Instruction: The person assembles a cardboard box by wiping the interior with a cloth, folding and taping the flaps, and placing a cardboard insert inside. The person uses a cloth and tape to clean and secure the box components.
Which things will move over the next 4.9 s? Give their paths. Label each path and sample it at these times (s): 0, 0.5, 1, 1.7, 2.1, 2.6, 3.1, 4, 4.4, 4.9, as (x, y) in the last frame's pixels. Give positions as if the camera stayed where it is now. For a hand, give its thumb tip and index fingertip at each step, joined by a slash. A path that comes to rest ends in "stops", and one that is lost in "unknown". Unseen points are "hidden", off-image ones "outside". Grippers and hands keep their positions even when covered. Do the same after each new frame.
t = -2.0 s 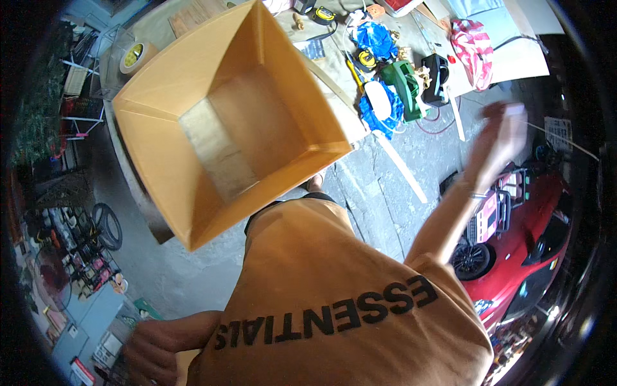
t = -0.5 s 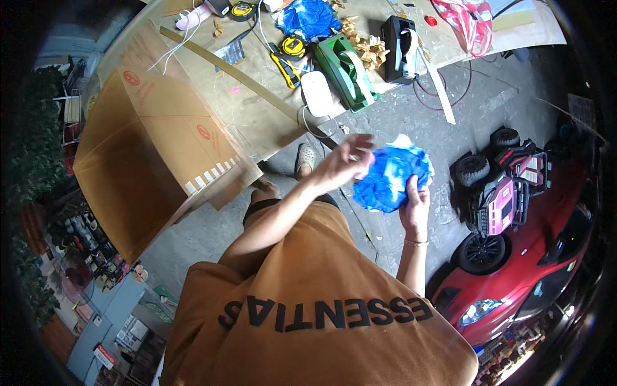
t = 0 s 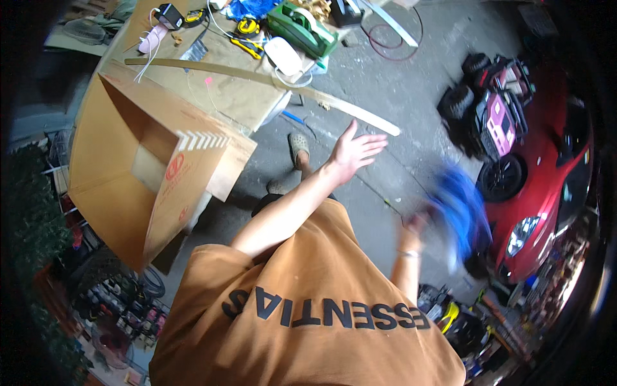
open brown paper-covered box: (145, 164) (145, 164) (145, 164) (145, 164) (145, 164) (141, 155) (148, 161) (154, 160) (160, 166) (164, 167)
blue and white round cloth: (459, 212) (367, 196) (360, 234) (311, 242) (281, 233) (200, 208) (230, 154) (227, 155) (237, 121) (242, 73)
left hand: (352, 116)/(385, 136) (369, 150)/(400, 170) (384, 157)/(412, 163) (275, 257)/(264, 249) (194, 279)/(175, 267) (158, 253)/(130, 245) (162, 261)/(136, 248) (165, 265)/(141, 249) (165, 264)/(140, 252) (165, 265)/(137, 254)
right hand: (432, 205)/(440, 194) (403, 238)/(412, 232) (388, 225)/(389, 211) (281, 277)/(266, 233) (267, 242)/(263, 231) (163, 279)/(144, 255) (199, 203)/(186, 198) (192, 207)/(176, 204) (214, 157)/(192, 156) (255, 78)/(227, 72)

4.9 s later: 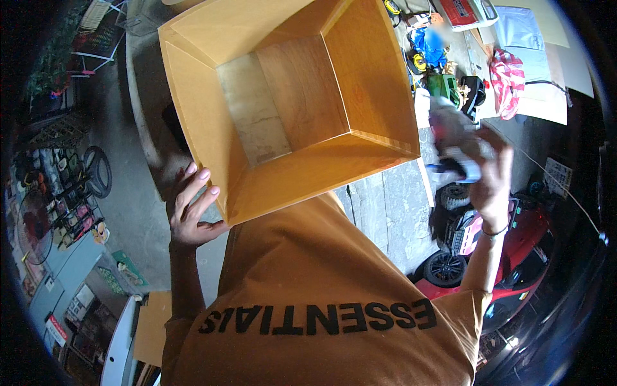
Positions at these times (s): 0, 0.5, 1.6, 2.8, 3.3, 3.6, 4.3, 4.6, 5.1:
open brown paper-covered box: (287, 106) (289, 92) (289, 92) (291, 88) (270, 80) (277, 89) (274, 96) (265, 103) (263, 93)
blue and white round cloth: (453, 140) (369, 191) (345, 174) (216, 85) (205, 32) (225, 101) (239, 199) (209, 68) (272, 23)
left hand: (237, 216)/(214, 187) (366, 215)/(345, 157) (186, 186)/(169, 155) (258, 192)/(201, 104) (222, 140)/(191, 80) (228, 144)/(207, 87) (228, 139)/(205, 80) (207, 104)/(187, 52) (192, 52)/(200, 20)
right hand: (473, 169)/(470, 151) (387, 188)/(383, 178) (318, 225)/(304, 178) (210, 115)/(217, 79) (200, 62)/(200, 35) (234, 133)/(212, 88) (247, 203)/(238, 175) (237, 71)/(207, 52) (291, 18)/(260, 13)

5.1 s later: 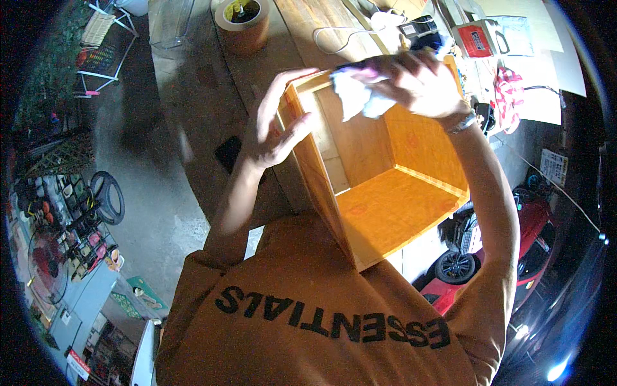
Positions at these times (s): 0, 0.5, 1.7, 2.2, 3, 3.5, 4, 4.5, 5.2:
open brown paper-covered box: (371, 159) (374, 156) (377, 150) (379, 146) stops
blue and white round cloth: (371, 87) (340, 85) (396, 77) (441, 72) (450, 112) (452, 131) (456, 206) (469, 181) (449, 84)
left hand: (312, 115)/(309, 73) (308, 114)/(305, 76) (302, 119)/(298, 74) (297, 120)/(289, 73) (297, 116)/(289, 70) (285, 109)/(278, 69) (275, 105)/(272, 67) (196, 126)/(211, 134) (250, 209)/(253, 202)
right hand: (386, 84)/(362, 75) (352, 101)/(324, 84) (417, 84)/(409, 72) (456, 68)/(450, 53) (474, 117)/(456, 97) (474, 130)/(460, 115) (479, 216)/(470, 201) (471, 188)/(478, 181) (469, 93)/(455, 88)

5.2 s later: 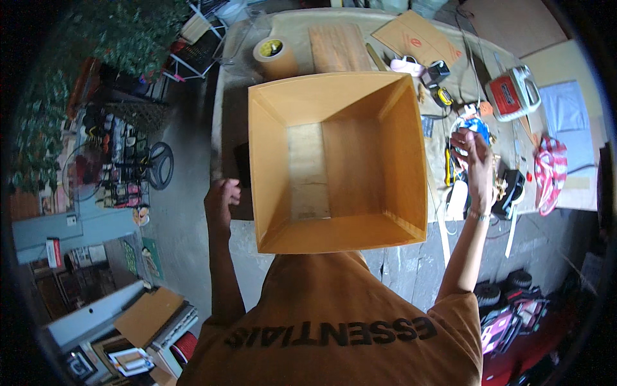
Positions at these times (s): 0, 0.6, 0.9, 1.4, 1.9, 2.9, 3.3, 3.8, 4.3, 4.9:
open brown paper-covered box: (335, 164) (346, 161) (344, 162) (313, 95) (307, 58) (297, 52) (290, 51) stops
square paper-covered acrylic sheet: (416, 41) (416, 41) (416, 41) (416, 41) (416, 41) (416, 41) (416, 41) (415, 45) (425, 43) (483, 47)
left hand: (226, 183)/(235, 184) (289, 170)/(304, 172) (283, 169)/(298, 171) (230, 133)/(246, 133) (232, 78)/(246, 81) (235, 68)/(246, 72) (201, 161)/(206, 174) (231, 257)/(237, 266) (238, 257)/(244, 265) (298, 209)/(293, 217)
right hand: (470, 136)/(460, 135) (428, 190)/(412, 192) (430, 199)/(414, 200) (419, 115)/(403, 119) (371, 61)/(361, 69) (371, 47)/(368, 56) (468, 58)/(464, 61) (444, 65)/(443, 67) (453, 55)/(452, 52) (506, 97)/(510, 90)

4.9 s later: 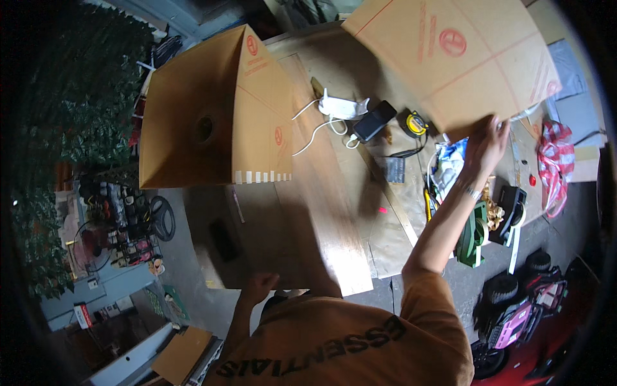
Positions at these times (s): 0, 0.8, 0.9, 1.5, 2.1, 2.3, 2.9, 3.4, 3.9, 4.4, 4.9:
square paper-covered acrylic sheet: (455, 56) (374, 377) (326, 362) (257, 330) (275, 363) (266, 340) (254, 325) (245, 323) (232, 328) (221, 324) (224, 317)
left hand: (277, 276)/(275, 282) (301, 283)/(326, 260) (295, 291)/(323, 267) (220, 325)/(252, 320) (179, 312)/(206, 304) (205, 322)/(228, 316) (219, 330)/(224, 321) (198, 314)/(204, 304) (177, 334)/(183, 325) (170, 335)/(175, 325) (171, 325)/(173, 315)
right hand: (495, 119)/(500, 105) (359, 380)/(365, 372) (327, 375)/(329, 365) (255, 346)/(252, 333) (334, 382)/(334, 377) (278, 379)/(266, 376) (323, 348)/(335, 332) (304, 369)/(305, 363) (301, 363)/(299, 354) (289, 361)/(287, 351) (284, 365)/(283, 355)

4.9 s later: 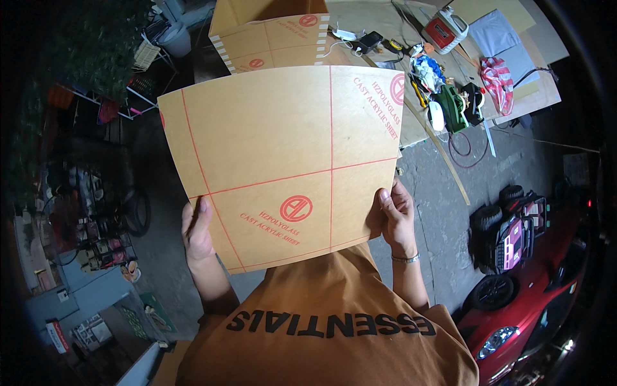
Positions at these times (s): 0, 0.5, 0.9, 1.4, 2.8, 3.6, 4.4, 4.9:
square paper-covered acrylic sheet: (287, 164) (324, 146) (357, 133) (344, 137) (335, 134) stops
left hand: (199, 204)/(206, 184) (236, 169)/(243, 156) (261, 143)/(266, 131) (300, 135)/(299, 128) (369, 131)/(360, 112) (369, 131)/(360, 113) unknown
right hand: (382, 190)/(374, 183) (401, 193)/(397, 179) (421, 183)/(418, 174) (391, 181)/(392, 170) (369, 102)/(366, 98) stops

